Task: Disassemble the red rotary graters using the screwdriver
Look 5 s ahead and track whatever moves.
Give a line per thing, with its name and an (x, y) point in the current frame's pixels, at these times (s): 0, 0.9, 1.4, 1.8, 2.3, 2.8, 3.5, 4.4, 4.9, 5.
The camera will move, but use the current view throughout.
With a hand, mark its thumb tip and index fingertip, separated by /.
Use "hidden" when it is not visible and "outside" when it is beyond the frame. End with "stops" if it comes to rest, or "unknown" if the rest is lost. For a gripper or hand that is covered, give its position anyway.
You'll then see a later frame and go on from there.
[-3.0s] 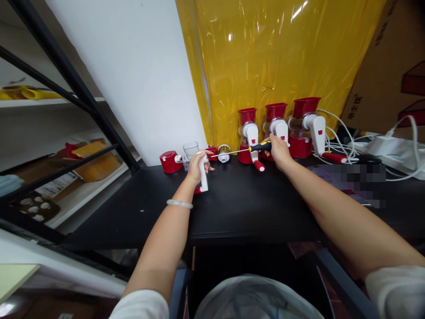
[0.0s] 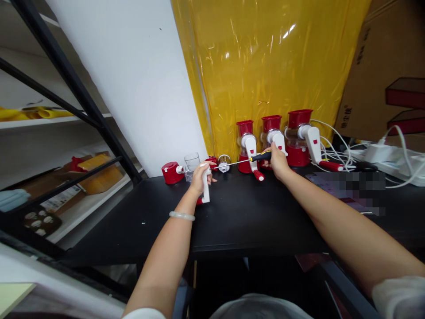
left hand: (209, 164)/(214, 166) (208, 164)/(214, 165) (209, 164)/(214, 165) (210, 164)/(215, 165) (209, 164)/(215, 165) (208, 163)/(214, 164) (206, 162)/(212, 163) (208, 163)/(214, 160) (199, 161)/(208, 167) (198, 161)/(209, 167)
right hand: (266, 142)/(265, 153) (265, 149)/(267, 150) (266, 146)/(266, 146) (265, 142)/(266, 150) (265, 143)/(265, 150) (268, 143)/(266, 150) (263, 151)/(265, 151) (265, 145)/(268, 152) (263, 143)/(264, 151) (263, 142)/(264, 151)

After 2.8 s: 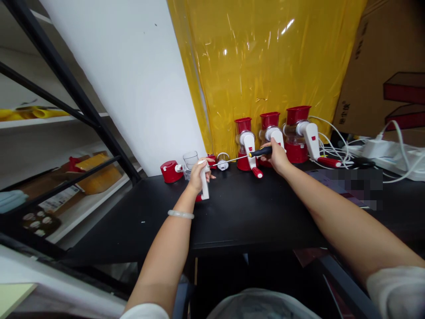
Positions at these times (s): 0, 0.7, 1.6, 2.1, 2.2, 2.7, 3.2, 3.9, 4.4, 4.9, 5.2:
white crank handle with red grip: (205, 183) (202, 182) (203, 183) (202, 181) (201, 181) (201, 179) (200, 168) (195, 169) stops
left hand: (207, 161)/(212, 162) (204, 160)/(210, 161) (206, 161)/(212, 158) (197, 159)/(206, 164) (196, 159)/(208, 165) (194, 158)/(205, 163) (191, 159)/(198, 156) (182, 170)/(195, 160) stops
right hand: (266, 140)/(265, 147) (261, 148)/(263, 148) (263, 142)/(266, 149) stops

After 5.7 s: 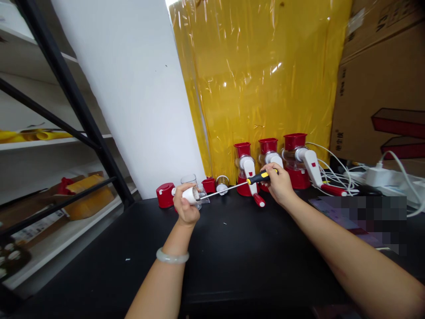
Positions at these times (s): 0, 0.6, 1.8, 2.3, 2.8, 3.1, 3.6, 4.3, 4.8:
left hand: (182, 198)/(194, 187) (192, 190)/(202, 186) (193, 179)/(203, 185) (172, 190)/(189, 186) (176, 191)/(192, 187) (175, 191)/(191, 187) (175, 194)/(191, 188) (176, 195)/(192, 188) (179, 197)/(193, 187)
right hand: (263, 165)/(264, 171) (265, 163)/(265, 173) (262, 166)/(262, 171) (277, 159)/(272, 168) (269, 161)/(266, 171) stops

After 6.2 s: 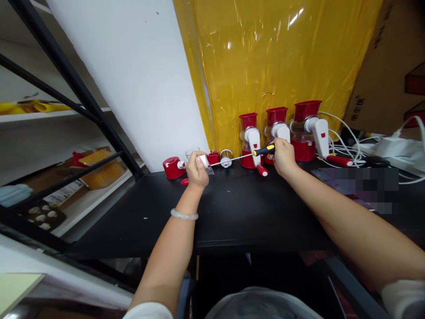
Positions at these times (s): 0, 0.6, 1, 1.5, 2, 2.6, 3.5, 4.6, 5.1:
white crank handle with red grip: (203, 165) (203, 165) (205, 170) (206, 176) (205, 173) (205, 168) (202, 166) stops
left hand: (198, 158)/(206, 157) (199, 152)/(207, 157) (201, 150)/(207, 158) (203, 151)/(209, 160) (201, 151)/(207, 159) (208, 162)/(210, 160) (201, 152)/(206, 159) (202, 157)/(206, 159) (202, 159)/(206, 159)
right hand: (272, 139)/(272, 145) (272, 140)/(273, 145) (272, 139)/(272, 145) (274, 137)/(273, 145) (270, 142)/(269, 147) (264, 152)/(265, 158) (272, 146)/(269, 153) (265, 144)/(266, 152) (266, 149)/(268, 157)

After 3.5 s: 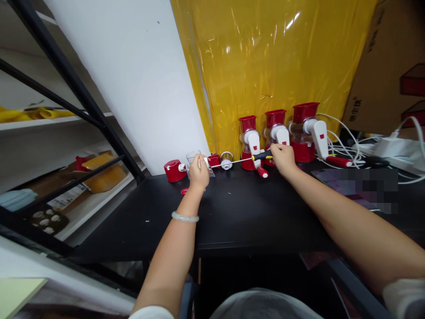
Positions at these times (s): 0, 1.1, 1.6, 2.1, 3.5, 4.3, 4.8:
white crank handle with red grip: (203, 168) (203, 167) (203, 167) (203, 167) (204, 168) (204, 178) (204, 169)
left hand: (202, 155)/(207, 161) (203, 159)/(207, 161) (203, 162)/(207, 161) (200, 156)/(206, 161) (206, 163)/(210, 163) (202, 154)/(207, 162) (200, 158)/(206, 162)

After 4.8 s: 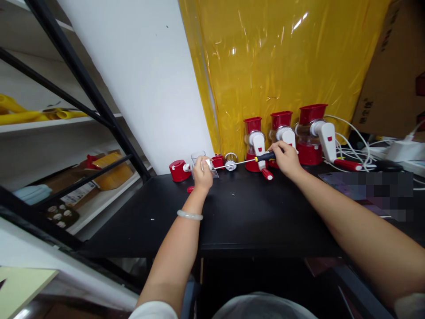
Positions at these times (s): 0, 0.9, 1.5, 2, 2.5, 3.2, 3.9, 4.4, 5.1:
white crank handle with red grip: (208, 169) (208, 173) (208, 179) (209, 171) (207, 167) (208, 173) (209, 169) (209, 178) (209, 169)
left hand: (205, 158)/(210, 163) (206, 156)/(211, 163) (205, 157)/(210, 163) (211, 169)/(214, 163) (204, 157)/(210, 161) (207, 157)/(212, 163) (209, 162)/(215, 163) (207, 156)/(212, 164) (209, 163)/(213, 162)
right hand: (271, 145)/(269, 152) (273, 148)/(273, 158) (274, 147)/(274, 156) (270, 154)/(268, 165) (271, 150)/(270, 161) (273, 146)/(270, 154) (274, 151)/(275, 160) (275, 146)/(275, 155) (264, 154)/(267, 167)

